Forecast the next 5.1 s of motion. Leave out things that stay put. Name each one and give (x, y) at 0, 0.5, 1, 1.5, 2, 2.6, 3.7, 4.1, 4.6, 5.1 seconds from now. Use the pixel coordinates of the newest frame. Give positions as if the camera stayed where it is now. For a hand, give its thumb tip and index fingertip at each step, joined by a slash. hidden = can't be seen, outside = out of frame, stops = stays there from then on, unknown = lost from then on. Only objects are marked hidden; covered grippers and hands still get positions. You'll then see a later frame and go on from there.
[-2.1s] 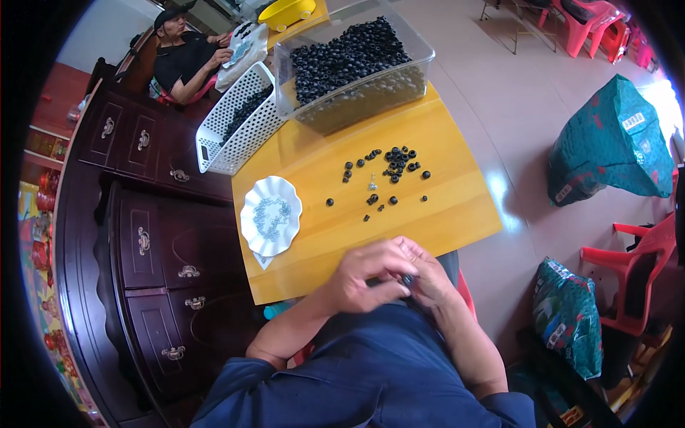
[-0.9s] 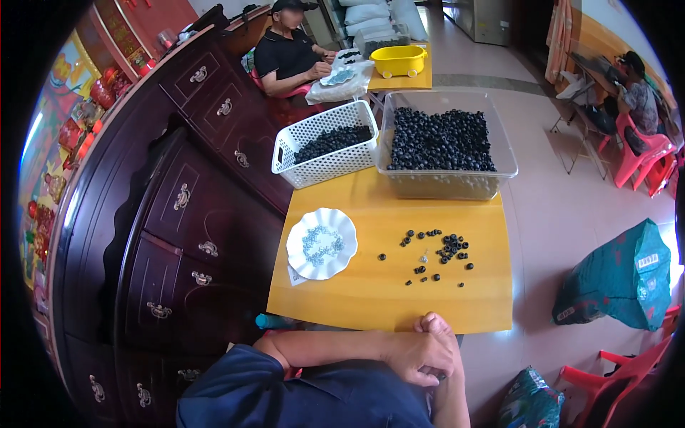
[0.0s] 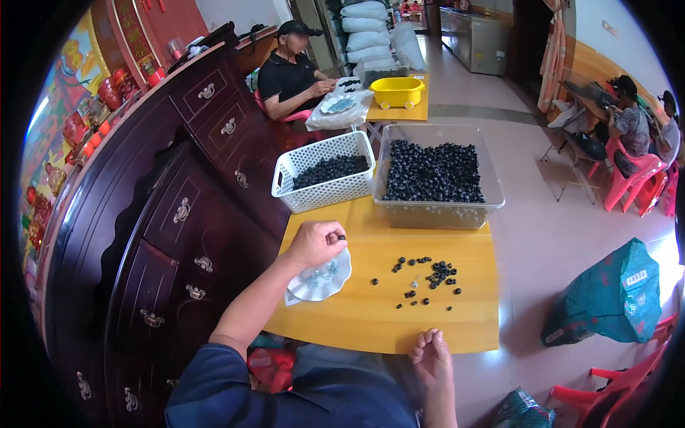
black round plastic cap: (375, 281) (375, 281) (375, 281) (387, 292) (422, 334) (418, 334) (420, 331) (431, 330) (426, 332) (425, 334)
left hand: (344, 242)/(340, 238) (312, 173)/(311, 164) (374, 269)/(378, 257) (383, 296)/(384, 292) (415, 336)/(424, 329) (415, 337)/(424, 329) (410, 278)/(409, 274) (395, 292)/(399, 287) (408, 325)/(412, 322) (420, 332)/(422, 327)
right hand: (442, 332)/(431, 340) (438, 332)/(426, 340) (440, 334)/(429, 343) (439, 334)/(427, 342) (427, 335)/(415, 331) (424, 335)/(418, 333) (421, 334)/(417, 328) (426, 335)/(426, 325) (421, 336)/(425, 327) (424, 337)/(420, 327)

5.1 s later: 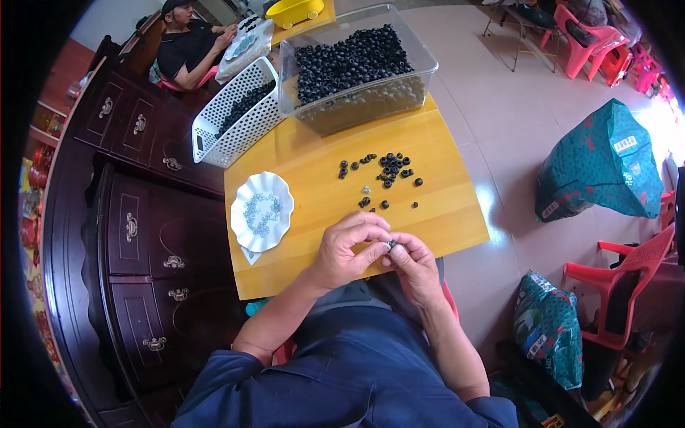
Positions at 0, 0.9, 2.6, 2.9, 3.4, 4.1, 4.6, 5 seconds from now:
black round plastic cap: (392, 245) (393, 245) (394, 248) (391, 255) (388, 260) stops
small black plastic insert: (341, 177) (341, 177) (385, 250) hidden hidden hidden hidden hidden
left hand: (386, 245)/(385, 239) (338, 197)/(338, 186) (384, 253)/(383, 246) (385, 259)/(385, 251) (382, 267)/(380, 257) (377, 264)/(375, 255) (383, 268)/(380, 257) (382, 276)/(391, 254)
right hand: (396, 248)/(388, 237) (398, 247)/(390, 238) (403, 246)/(399, 239) (397, 253)/(390, 247) (394, 261)/(386, 253) stops

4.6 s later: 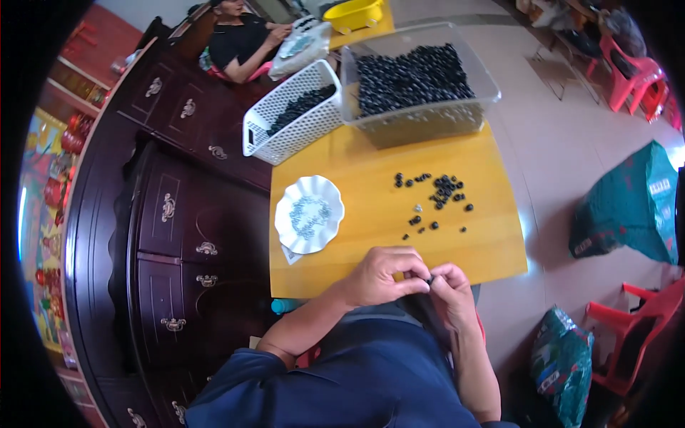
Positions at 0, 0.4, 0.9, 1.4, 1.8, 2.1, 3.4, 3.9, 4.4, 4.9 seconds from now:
left hand: (425, 287)/(423, 276) (422, 294)/(434, 274) (419, 299)/(428, 280) (425, 300)/(425, 286) (428, 301)/(428, 285) (424, 293)/(425, 279) (412, 211)/(416, 202) (416, 213)/(413, 212) (415, 219)/(414, 215) (411, 263)/(409, 257)
right hand: (435, 279)/(433, 272) (433, 282)/(433, 270) (429, 282)/(429, 271) (427, 285)/(431, 271) (431, 286)/(433, 274) (428, 279)/(428, 270) (432, 270)/(428, 263) (432, 270)/(428, 264) (440, 256)/(437, 251) (423, 253)/(420, 255)

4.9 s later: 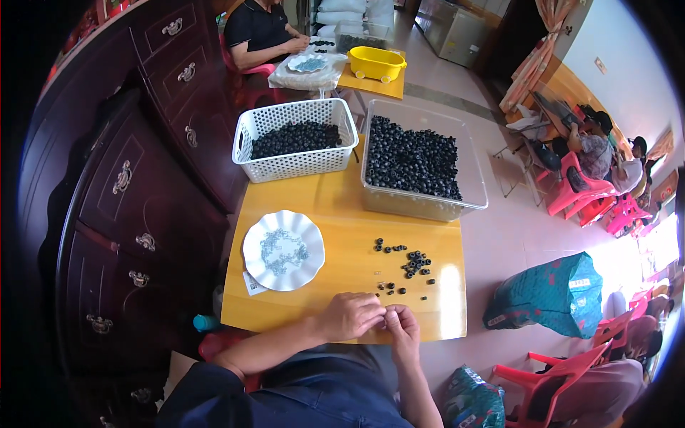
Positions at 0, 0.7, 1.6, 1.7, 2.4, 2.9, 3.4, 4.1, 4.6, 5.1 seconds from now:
black round plastic cap: (386, 249) (386, 249) (386, 249) (386, 249) (386, 249) (388, 248) (392, 287) (389, 326) stops
tiny metal spring: hidden (380, 312) (373, 312) (371, 312) hidden hidden (368, 315) (384, 327) hidden hidden
left hand: (381, 318)/(382, 313) (376, 313)/(376, 310) (370, 313)/(367, 312) (368, 313)/(366, 312) (357, 312)/(354, 312) (358, 313)/(355, 312) (363, 317)/(361, 315) (378, 328)/(380, 326) stops
right hand: (391, 311)/(385, 312) (383, 314)/(379, 315) (408, 284)/(411, 283) (409, 281)/(411, 279) (415, 252)/(416, 248) (393, 256)/(394, 248) (396, 292)/(399, 289) (391, 330)/(389, 320) (387, 330)/(385, 322) (386, 330)/(383, 323)

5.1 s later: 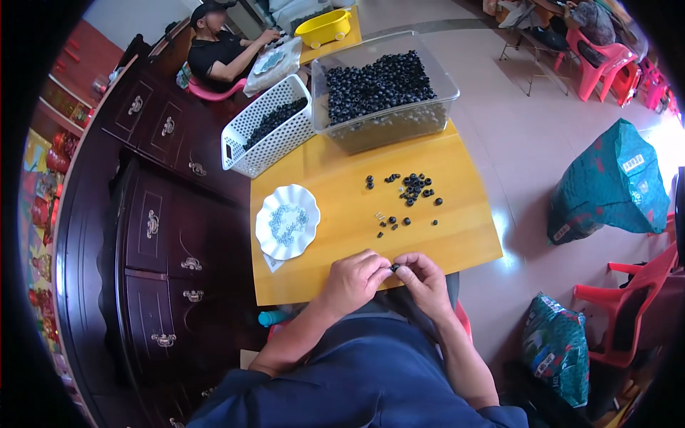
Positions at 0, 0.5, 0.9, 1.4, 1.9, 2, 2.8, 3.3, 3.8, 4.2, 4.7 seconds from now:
black round plastic cap: (395, 267) (401, 263) (406, 262) (406, 262) (408, 260) (412, 260) (409, 261) (408, 261) (408, 261) (408, 261) (418, 261)
left hand: (387, 269)/(386, 266) (394, 267)/(396, 257) (383, 225)/(385, 214) (382, 181)/(383, 176) (373, 180)/(373, 176) (366, 195)/(369, 188) (401, 263)/(401, 256) (405, 265)/(404, 257) (403, 266)/(404, 257) (404, 265)/(403, 257) (411, 267)/(411, 257)
right hand: (401, 269)/(397, 262) (406, 263)/(400, 256) (413, 261)/(409, 255) stops

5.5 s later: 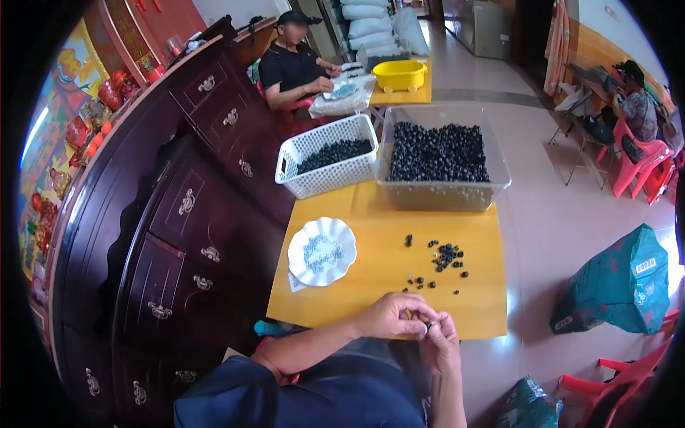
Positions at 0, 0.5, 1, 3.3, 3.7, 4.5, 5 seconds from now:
black round plastic cap: (428, 325) (425, 325) (424, 326) (348, 236) (354, 255) (375, 265) hidden
left hand: (424, 330)/(432, 317) (422, 336)/(429, 325) (422, 335)/(426, 325) (350, 250)/(350, 228) (359, 267)/(355, 251) (376, 279)/(379, 262) (309, 160)/(310, 150)

